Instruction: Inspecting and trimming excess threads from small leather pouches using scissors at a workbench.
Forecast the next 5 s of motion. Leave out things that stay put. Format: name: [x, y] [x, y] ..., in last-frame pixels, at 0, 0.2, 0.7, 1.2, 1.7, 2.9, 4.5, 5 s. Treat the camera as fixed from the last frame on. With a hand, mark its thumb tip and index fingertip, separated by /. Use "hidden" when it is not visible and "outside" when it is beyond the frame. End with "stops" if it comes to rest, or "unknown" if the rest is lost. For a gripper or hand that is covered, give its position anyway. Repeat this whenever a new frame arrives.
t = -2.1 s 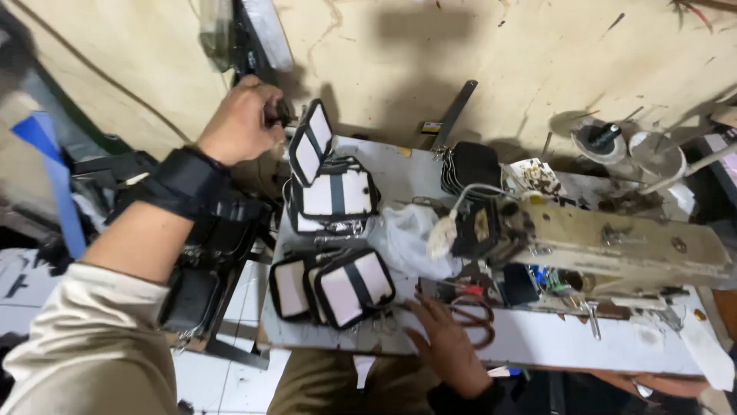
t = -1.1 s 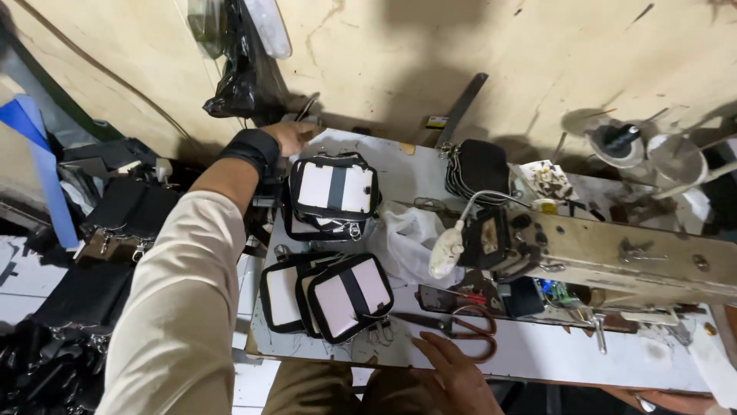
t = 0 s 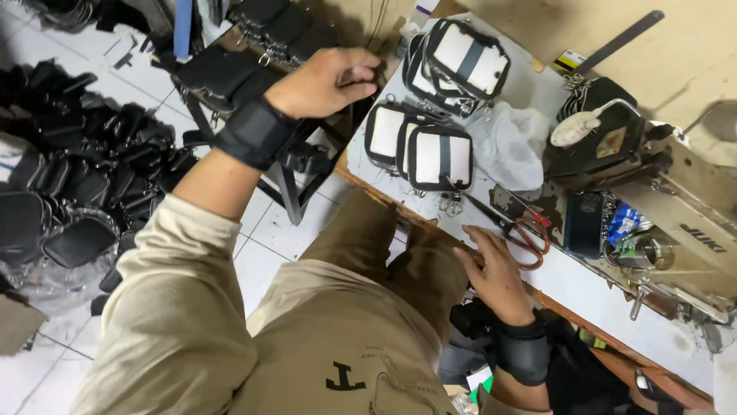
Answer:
left hand: [374, 92]/[381, 63] [338, 117]/[343, 93] [287, 146]/[287, 122] [264, 160]/[262, 142] [257, 151]/[259, 146] [7, 181]/[22, 174] unknown
right hand: [459, 253]/[463, 227] [456, 252]/[460, 225] [444, 250]/[449, 226] [414, 227]/[413, 203] [391, 204]/[381, 182] [268, 206]/[277, 191] [316, 204]/[317, 203] [320, 198]/[323, 195]

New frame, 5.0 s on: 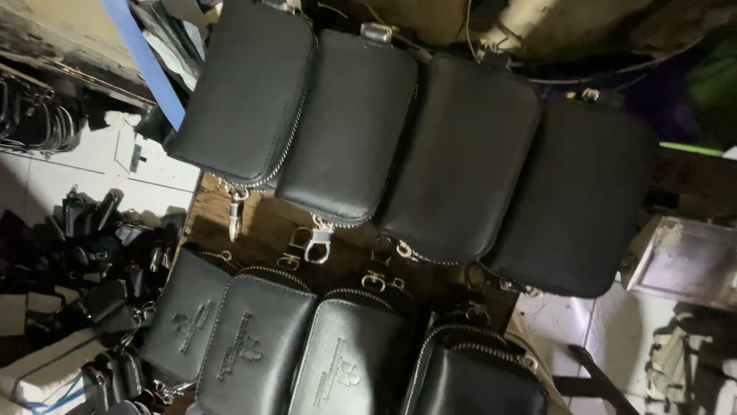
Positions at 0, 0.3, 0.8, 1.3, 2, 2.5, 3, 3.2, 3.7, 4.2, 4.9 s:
right hand: [433, 222]/[432, 214] [462, 243]/[462, 231] [525, 407]/[521, 402] unknown

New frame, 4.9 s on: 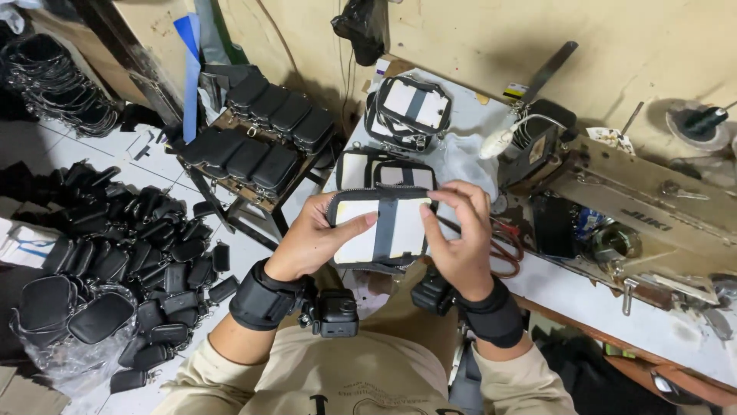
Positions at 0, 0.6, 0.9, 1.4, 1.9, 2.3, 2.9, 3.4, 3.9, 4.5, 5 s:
white zippered pouch with black trim and dark stripe: [383, 228] [411, 227] [409, 230] [407, 233] [405, 234] stops
left hand: [375, 217]/[375, 201] [412, 216]/[414, 200] [403, 220]/[406, 202] [404, 222]/[405, 204] [401, 219]/[403, 205] [402, 219]/[405, 206] [408, 222]/[412, 208] stops
right hand: [426, 206]/[432, 192] [439, 199]/[436, 195] [443, 196]/[437, 195] [433, 201]/[427, 197] [430, 201]/[427, 200] [430, 203]/[426, 201] [420, 209]/[416, 202] [420, 212]/[417, 210] [419, 211]/[416, 206] stops

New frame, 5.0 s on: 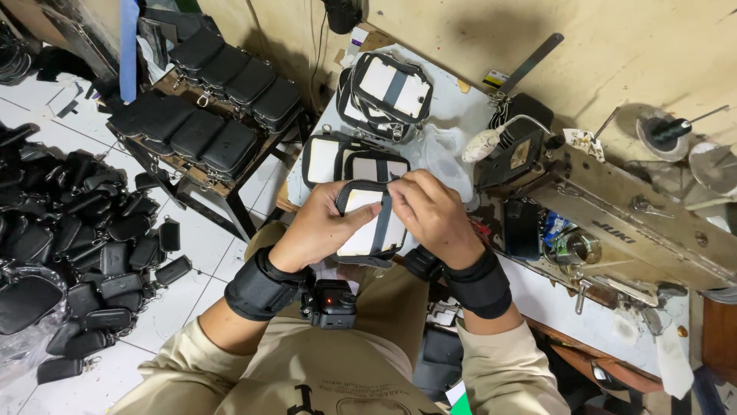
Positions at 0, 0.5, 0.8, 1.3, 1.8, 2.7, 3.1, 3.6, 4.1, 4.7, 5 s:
white zippered pouch with black trim and dark stripe: [373, 219] [378, 220] [413, 164] [404, 163] [403, 165] [405, 169] [398, 175] [399, 174] [398, 178] [401, 181] [398, 184]
left hand: [379, 204]/[386, 194] [388, 197]/[394, 185] [366, 186]/[372, 151] [362, 184]/[367, 174] [380, 195]/[388, 187] [377, 196]/[388, 190] [368, 192]/[374, 182] [373, 198]/[383, 189] stops
right hand: [392, 189]/[387, 185] [399, 194]/[403, 156] [447, 163]/[453, 143] [434, 163]/[474, 138] [389, 183]/[391, 177] [393, 188]/[394, 184] [409, 182]/[407, 183] [393, 189]/[392, 186] [404, 187]/[404, 185] [390, 186]/[394, 183] [398, 191]/[400, 195]

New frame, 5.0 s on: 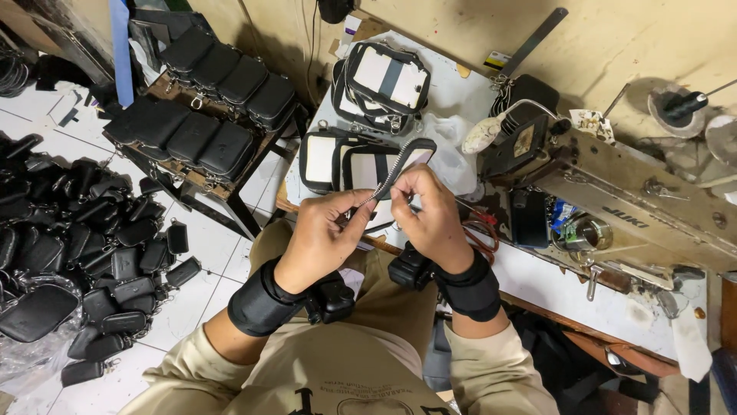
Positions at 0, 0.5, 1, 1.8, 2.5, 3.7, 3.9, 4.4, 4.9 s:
white zippered pouch with black trim and dark stripe: [395, 182] [395, 181] [395, 184] [395, 186] [394, 196] [389, 192] [384, 196] [387, 211] [379, 212]
left hand: [370, 204]/[378, 194] [372, 208]/[381, 198] [370, 203]/[380, 194] [374, 209]/[382, 200] [367, 202]/[376, 194] [349, 206]/[352, 195] [356, 207]/[362, 203] [362, 197]/[372, 180] [378, 192]/[379, 177]
right hand: [395, 189]/[398, 193] [388, 186]/[393, 181] [401, 186]/[403, 189] [388, 192]/[396, 186] [416, 182]/[416, 187] [435, 167]/[446, 166] [412, 178]/[424, 156] [421, 179]/[412, 173] [401, 188]/[399, 176]

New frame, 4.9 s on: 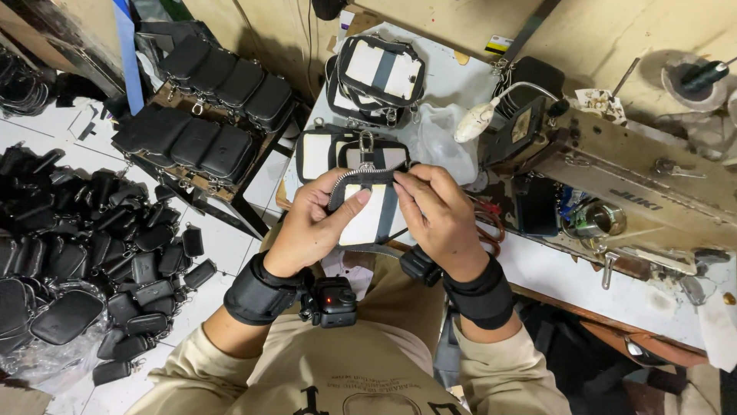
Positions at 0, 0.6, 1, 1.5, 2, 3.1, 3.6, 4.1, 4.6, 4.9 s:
white zippered pouch with black trim and dark stripe: [374, 210] [372, 212] [371, 213] [370, 214] [369, 212] [375, 199] [375, 196] [383, 185] stops
left hand: [372, 190]/[373, 175] [369, 190]/[372, 177] [370, 191]/[371, 178] [370, 199]/[373, 193] [368, 195]/[369, 192] [369, 203]/[373, 199] [367, 202]/[372, 198] [367, 197]/[379, 188] stops
right hand: [397, 185]/[394, 172] [400, 182]/[398, 176] [396, 185]/[391, 180] [398, 189]/[398, 185] [402, 191]/[400, 192] [397, 193]/[403, 192] [398, 188]/[400, 187] [399, 191]/[393, 187] [397, 191]/[395, 192] [402, 188]/[396, 196]

